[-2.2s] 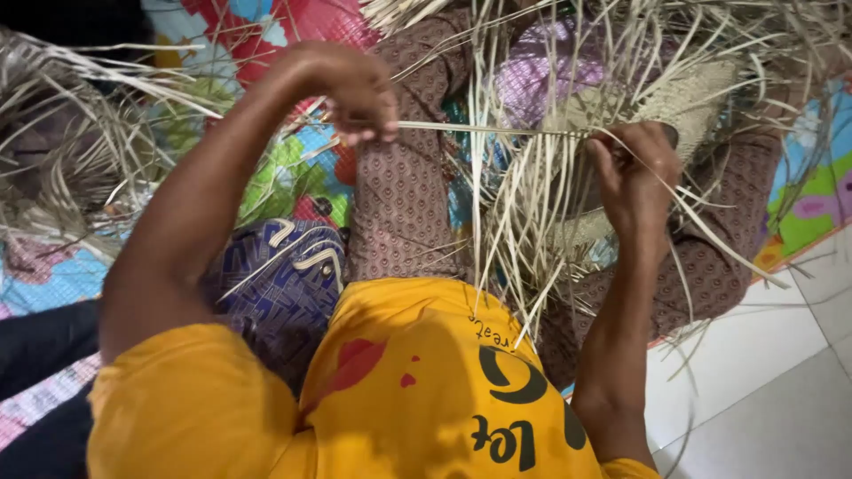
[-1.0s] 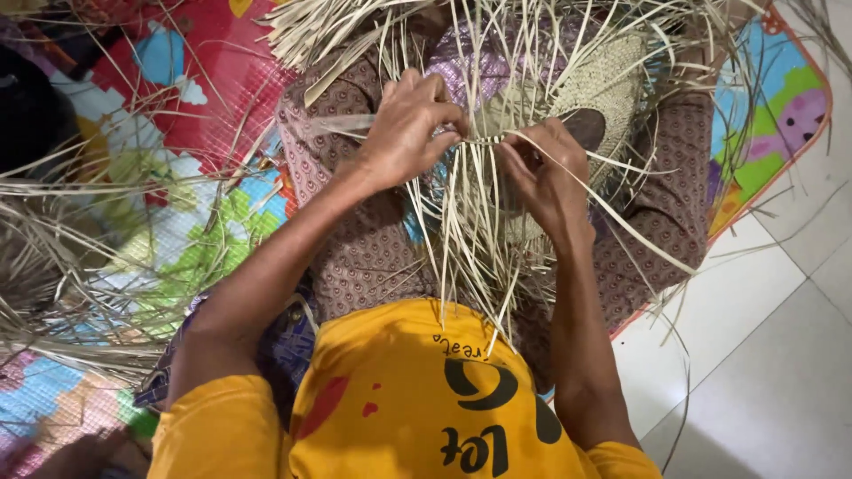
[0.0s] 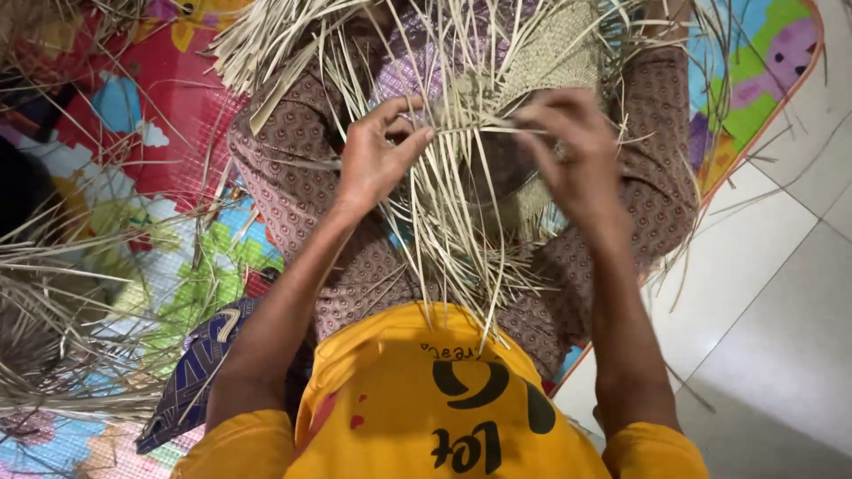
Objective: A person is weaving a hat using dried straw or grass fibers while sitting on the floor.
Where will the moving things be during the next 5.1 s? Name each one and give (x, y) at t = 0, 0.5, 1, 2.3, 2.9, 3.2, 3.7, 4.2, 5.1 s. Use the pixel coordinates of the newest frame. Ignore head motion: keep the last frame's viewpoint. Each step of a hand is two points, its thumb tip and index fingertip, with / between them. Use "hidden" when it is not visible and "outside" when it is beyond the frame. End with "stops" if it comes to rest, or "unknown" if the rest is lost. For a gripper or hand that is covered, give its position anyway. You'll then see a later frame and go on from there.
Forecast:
partly woven straw hat with loose strands: (469, 125) (465, 124) (478, 121) (480, 121) (473, 122) (476, 122) (478, 117) (477, 113) (491, 114)
left hand: (428, 134)/(419, 98) (452, 150)/(448, 123) (459, 131)/(447, 111) (477, 130)/(446, 137) (466, 126)/(461, 132) (458, 130)/(467, 127) (478, 114)/(478, 107) (478, 116)/(480, 74) (498, 125)/(486, 121)
right hand: (522, 131)/(520, 126) (483, 120)/(492, 122) (489, 135)/(487, 119) (487, 143)/(481, 141) (522, 68)/(523, 77) (510, 124)/(521, 120) (491, 151)/(488, 148) (485, 149)/(492, 148) (674, 223)/(678, 214)

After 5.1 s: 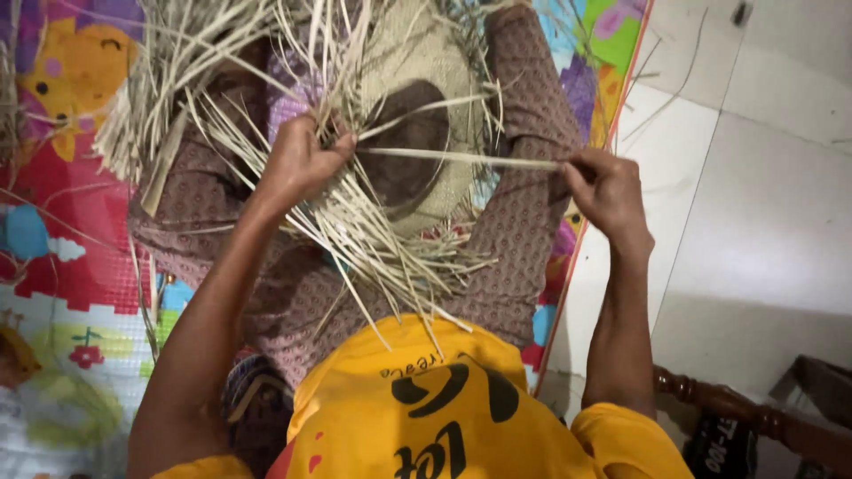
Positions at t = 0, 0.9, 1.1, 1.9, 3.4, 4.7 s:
partly woven straw hat with loose strands: (349, 140) (333, 142) (329, 143) (316, 145) (326, 160) (318, 152)
left hand: (358, 147)/(349, 146) (336, 141)/(320, 107) (331, 144)/(310, 108) (318, 146)/(298, 123) (306, 171)/(315, 162) (317, 169)/(314, 173)
right hand: (562, 172)/(562, 161) (615, 186)/(613, 182) (604, 190)/(600, 194) unknown

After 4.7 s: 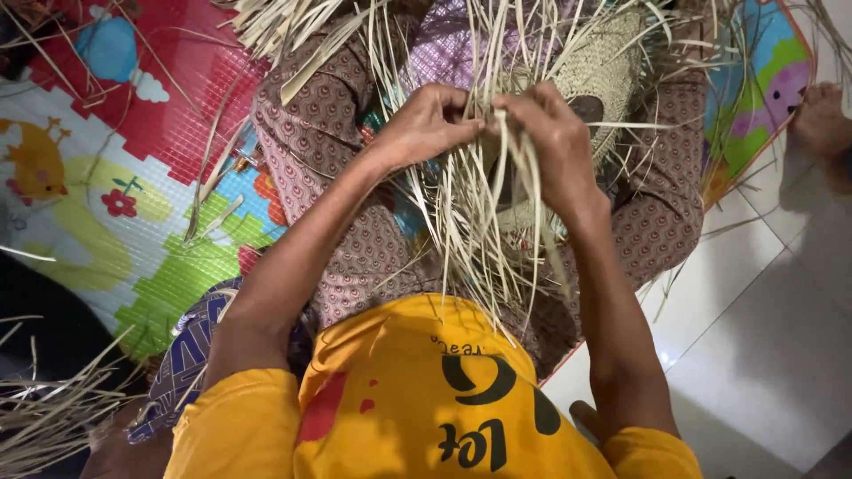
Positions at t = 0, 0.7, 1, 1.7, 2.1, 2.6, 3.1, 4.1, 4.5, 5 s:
partly woven straw hat with loose strands: (490, 117) (493, 120) (497, 114) (502, 116) (507, 112) (501, 111) (500, 116) (499, 118) (489, 125) (484, 125)
left hand: (477, 131)/(471, 133) (478, 128)/(470, 130) (481, 130)/(476, 128) (489, 122)/(481, 122) (497, 132)/(490, 128) (484, 123)/(482, 116) (489, 131)/(493, 119) (509, 118)/(483, 127) (492, 100)/(488, 103) (460, 125)/(465, 123)
right hand: (501, 117)/(498, 106) (489, 138)/(488, 137) (496, 105)/(493, 100) (496, 134)/(493, 135) (502, 113)/(502, 106) (504, 138)/(505, 129) (511, 110)/(513, 109) (526, 100)/(538, 95) (502, 151)/(499, 141) (492, 157)/(487, 146)

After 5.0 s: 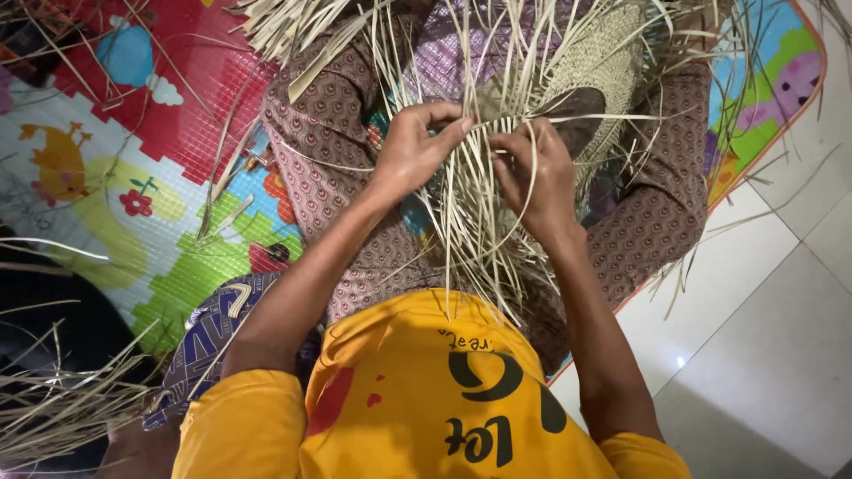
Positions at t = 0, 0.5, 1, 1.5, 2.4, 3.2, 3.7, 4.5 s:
left hand: (466, 123)/(471, 120) (457, 130)/(457, 126) (455, 141)/(457, 138) (458, 136)/(457, 136) (459, 134)/(465, 127) (466, 126)/(459, 128) (468, 129)/(457, 113) (464, 121)/(460, 132)
right hand: (498, 154)/(493, 143) (491, 136)/(484, 122) (473, 135)/(468, 119) (473, 139)/(463, 139) (475, 123)/(479, 125) (476, 106)/(483, 105) (477, 109)/(489, 114) (481, 150)/(474, 140)

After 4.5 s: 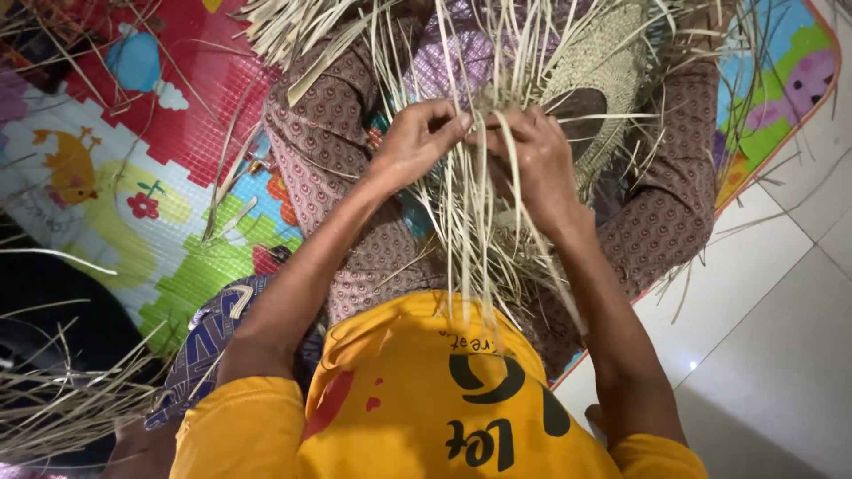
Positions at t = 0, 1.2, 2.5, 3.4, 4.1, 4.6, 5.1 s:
partly woven straw hat with loose strands: (490, 117) (491, 114) (495, 123) (503, 135) (504, 127) (505, 124) (482, 125)
left hand: (461, 121)/(457, 132) (462, 134)/(471, 119) (472, 110)/(454, 95) (476, 228)/(484, 193) (462, 214)/(466, 207) (471, 223)/(464, 224) (385, 223)/(385, 222)
right hand: (478, 149)/(471, 139) (487, 96)/(487, 104) (539, 164)/(566, 140) (492, 246)/(506, 155) (480, 220)/(474, 194) (616, 159)/(602, 160) (825, 160)/(842, 147)

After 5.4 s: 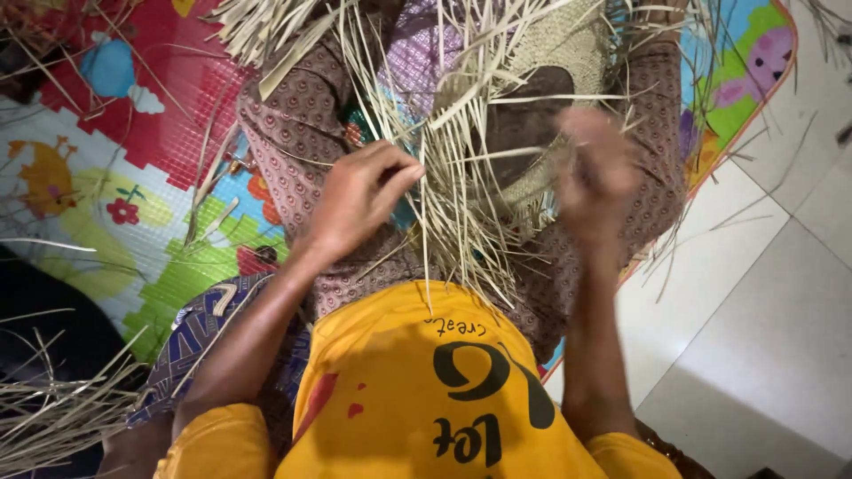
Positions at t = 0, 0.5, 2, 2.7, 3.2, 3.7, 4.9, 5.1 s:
partly woven straw hat with loose strands: (459, 113) (465, 119) (448, 110) (451, 102) (431, 111) (435, 103) stops
left hand: (415, 179)/(413, 176) (380, 183)/(374, 190) (403, 127)/(397, 124) (404, 133)/(419, 152) (298, 164)/(291, 160) (248, 151)/(226, 145) (264, 155)/(259, 166) (259, 168)/(255, 173)
right hand: (565, 137)/(570, 115) (563, 125)/(561, 128) (454, 124)/(464, 110) (460, 110)/(463, 109) (444, 109)/(453, 108) (446, 103)/(448, 103) (449, 102)/(456, 97) (450, 104)/(457, 98)

